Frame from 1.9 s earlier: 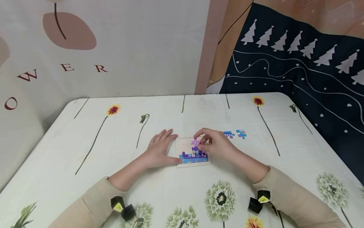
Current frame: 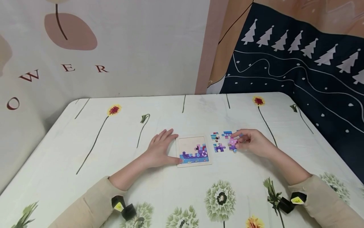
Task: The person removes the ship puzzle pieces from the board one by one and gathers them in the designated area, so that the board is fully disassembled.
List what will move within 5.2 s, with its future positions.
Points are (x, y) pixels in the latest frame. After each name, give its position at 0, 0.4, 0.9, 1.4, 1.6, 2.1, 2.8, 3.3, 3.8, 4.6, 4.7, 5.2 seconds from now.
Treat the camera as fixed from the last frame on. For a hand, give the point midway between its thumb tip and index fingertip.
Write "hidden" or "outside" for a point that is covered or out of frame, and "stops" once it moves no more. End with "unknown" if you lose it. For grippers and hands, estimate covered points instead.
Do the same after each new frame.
right hand: (229, 143) (228, 143) (228, 144) (224, 141) (219, 141) (205, 143) (195, 148) (195, 151) (195, 150) (195, 149) (195, 148) (197, 144)

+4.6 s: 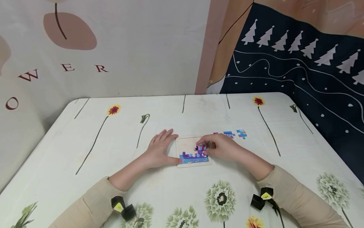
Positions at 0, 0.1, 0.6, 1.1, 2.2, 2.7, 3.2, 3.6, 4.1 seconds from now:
purple and pink edge puzzle piece: (201, 148) (201, 148) (201, 146) (210, 144) (238, 141) (244, 142) (245, 145) stops
right hand: (195, 149) (195, 148) (198, 144) (206, 142) (235, 139) (241, 140) (241, 142) stops

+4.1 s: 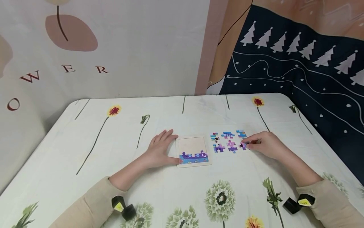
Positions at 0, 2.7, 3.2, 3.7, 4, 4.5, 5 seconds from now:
right hand: (240, 144) (186, 154) (181, 157) stops

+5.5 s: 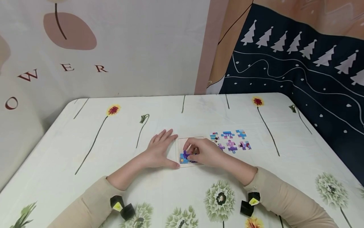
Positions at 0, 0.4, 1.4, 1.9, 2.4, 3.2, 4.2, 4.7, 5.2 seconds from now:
blue corner puzzle piece with ship bow: (185, 157) (185, 156) (204, 153) (217, 156) (223, 161) (222, 162) stops
right hand: (181, 156) (182, 153) (201, 150) (214, 153) (219, 157) (220, 158) (199, 154) (190, 158) (190, 160)

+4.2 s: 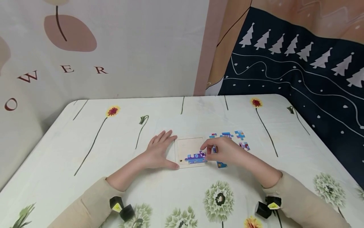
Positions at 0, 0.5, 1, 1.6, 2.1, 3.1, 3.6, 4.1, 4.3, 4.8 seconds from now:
blue and purple puzzle piece with portholes: (192, 159) (192, 159) (192, 159) (192, 159) (193, 158) (195, 155) (205, 154) (219, 156) (224, 157) (234, 158)
right hand: (198, 155) (190, 158) (190, 160) (190, 160) (191, 160) (193, 154) (205, 154) (219, 155) (224, 156) (232, 157)

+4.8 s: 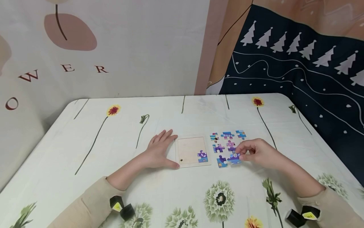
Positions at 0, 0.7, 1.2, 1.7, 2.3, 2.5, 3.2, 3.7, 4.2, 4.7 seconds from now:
right hand: (233, 157) (234, 158) (235, 158) (232, 156) (212, 152) (206, 153) (197, 155) stops

